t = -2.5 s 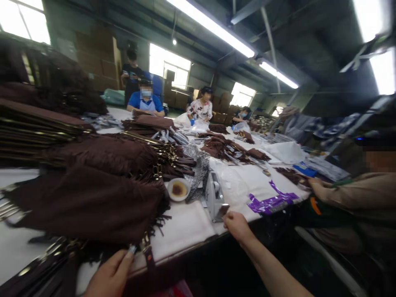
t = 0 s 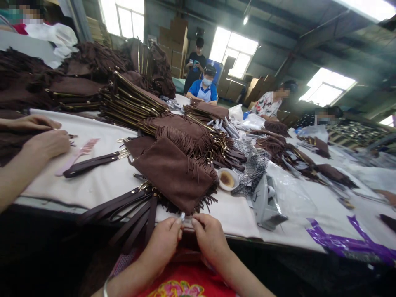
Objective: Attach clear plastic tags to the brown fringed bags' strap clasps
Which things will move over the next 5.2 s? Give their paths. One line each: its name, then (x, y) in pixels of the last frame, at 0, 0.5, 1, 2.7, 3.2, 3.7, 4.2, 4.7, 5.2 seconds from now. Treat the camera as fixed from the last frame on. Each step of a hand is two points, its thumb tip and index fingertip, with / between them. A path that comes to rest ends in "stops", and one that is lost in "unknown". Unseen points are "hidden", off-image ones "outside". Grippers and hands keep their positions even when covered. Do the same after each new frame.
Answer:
brown fringed bag with wrist strap: (175, 175) (173, 176) (179, 177) hidden hidden (171, 147) (163, 145) (170, 146) (168, 145)
small clear plastic sleeve: (184, 219) (184, 216) (178, 234) (178, 181) stops
long clear plastic sleeve: hidden hidden hidden hidden hidden hidden hidden (207, 208) (201, 226)
right hand: (194, 219)/(189, 222) (185, 215)/(180, 216) (196, 219)/(186, 226) unknown

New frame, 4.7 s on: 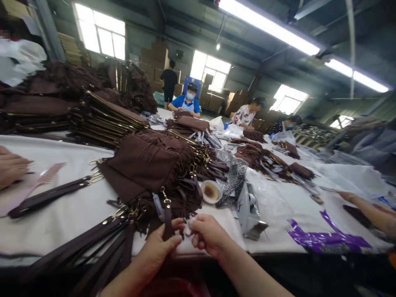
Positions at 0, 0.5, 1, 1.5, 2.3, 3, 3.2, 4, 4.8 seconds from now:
brown fringed bag with wrist strap: (147, 167) (145, 166) (146, 168) (149, 167) (148, 167) (147, 171) (146, 174) (139, 176) (135, 172)
long clear plastic sleeve: (189, 231) (182, 254) (188, 260) (191, 266) (187, 262) (193, 257) (188, 257) (175, 244) (154, 249)
left hand: (183, 235)/(181, 222) (179, 229)/(180, 231) (171, 230)/(173, 232) (177, 223)/(176, 229) (168, 210)/(173, 218) (173, 204)/(175, 210) (170, 208)/(171, 217) (154, 219)/(157, 224) (139, 210)/(142, 214)
right hand: (188, 221)/(191, 228) (181, 228)/(179, 226) (187, 241)/(189, 249) (187, 244)/(188, 253) (182, 240)/(182, 247) (182, 221)/(180, 231) (173, 209)/(169, 218) (155, 213)/(147, 214) (144, 235)/(147, 240)

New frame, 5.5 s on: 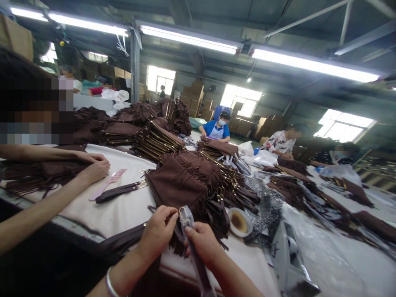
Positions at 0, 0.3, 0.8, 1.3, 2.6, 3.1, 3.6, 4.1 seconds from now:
long clear plastic sleeve: (197, 256) (208, 271) (207, 270) (202, 265) hidden (194, 265) (186, 263) (171, 276)
left hand: (177, 216)/(179, 217) (185, 227)/(188, 228) (186, 223)/(189, 224) (183, 213)/(187, 215) (186, 231)/(184, 233) (187, 225)/(188, 228) (185, 234)/(192, 242) (184, 237)/(184, 247)
right hand: (185, 228)/(186, 236) (195, 246)/(196, 254) (196, 251)/(195, 254) (194, 257)/(193, 248) unknown

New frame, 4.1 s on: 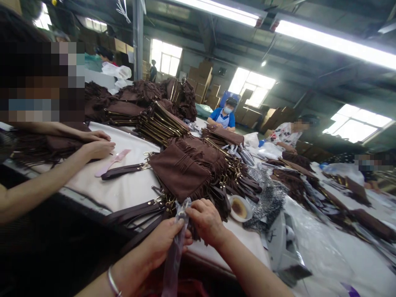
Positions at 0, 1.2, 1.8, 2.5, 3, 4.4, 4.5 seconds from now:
brown fringed bag with wrist strap: (183, 169) (180, 169) (184, 167) (186, 167) (185, 168) (176, 177) (176, 178)
long clear plastic sleeve: (175, 249) (163, 253) (191, 241) (190, 239) (171, 246) (157, 250) (156, 253)
left hand: (188, 217)/(187, 226) (184, 207)/(182, 217) (194, 207)/(197, 205) (188, 206)/(195, 210) (186, 212)/(181, 223) (167, 219)/(169, 232) (170, 220)/(171, 235)
right hand: (191, 215)/(186, 212) (190, 207)/(190, 211) (192, 230)/(189, 245) (189, 241)/(187, 253) (189, 213)/(185, 208) (173, 224)/(175, 226) (172, 226)/(174, 224)

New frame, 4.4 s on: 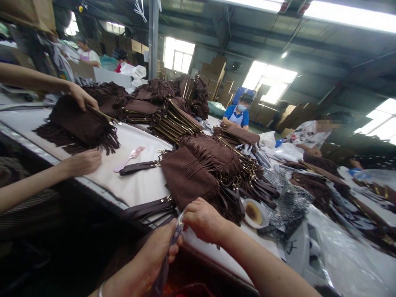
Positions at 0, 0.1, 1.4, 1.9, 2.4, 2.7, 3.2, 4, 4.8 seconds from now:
brown fringed bag with wrist strap: (189, 177) (189, 178) hidden hidden (196, 183) (190, 184) stops
long clear plastic sleeve: (170, 250) (170, 253) hidden hidden (194, 217) (187, 223) (180, 226) (176, 231) (182, 228)
right hand: (186, 225)/(187, 227) (185, 227)/(187, 225) (353, 271)/(340, 266) (357, 292)/(353, 296) (267, 289)/outside (190, 237)/(186, 245) (184, 233)/(174, 223) (178, 226)/(176, 221) (186, 237)/(190, 219)

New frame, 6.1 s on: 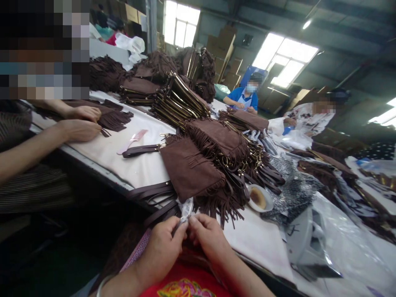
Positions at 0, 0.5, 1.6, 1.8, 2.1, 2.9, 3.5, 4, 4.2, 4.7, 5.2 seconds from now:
long clear plastic sleeve: (185, 214) (183, 247) (185, 252) (185, 250) (183, 245) (183, 241) (184, 241) (183, 237) (187, 228) (186, 236) (191, 239)
left hand: (188, 223)/(185, 236) (184, 219)/(183, 235) (191, 220)/(193, 227) (191, 218)/(192, 230) (190, 216)/(188, 227) (186, 214)/(188, 223) (189, 216)/(182, 224) (188, 214)/(188, 224) (187, 216)/(188, 225) (191, 217)/(190, 225) (194, 224)/(195, 232)
right hand: (190, 217)/(189, 228) (195, 213)/(194, 219) (196, 214)/(194, 218) (196, 215)/(192, 218) (191, 208)/(193, 220) (190, 204)/(195, 212) (192, 204)/(196, 212) (192, 204)/(194, 214) (191, 205)/(192, 215) (194, 225)/(193, 233) (194, 229)/(199, 234)

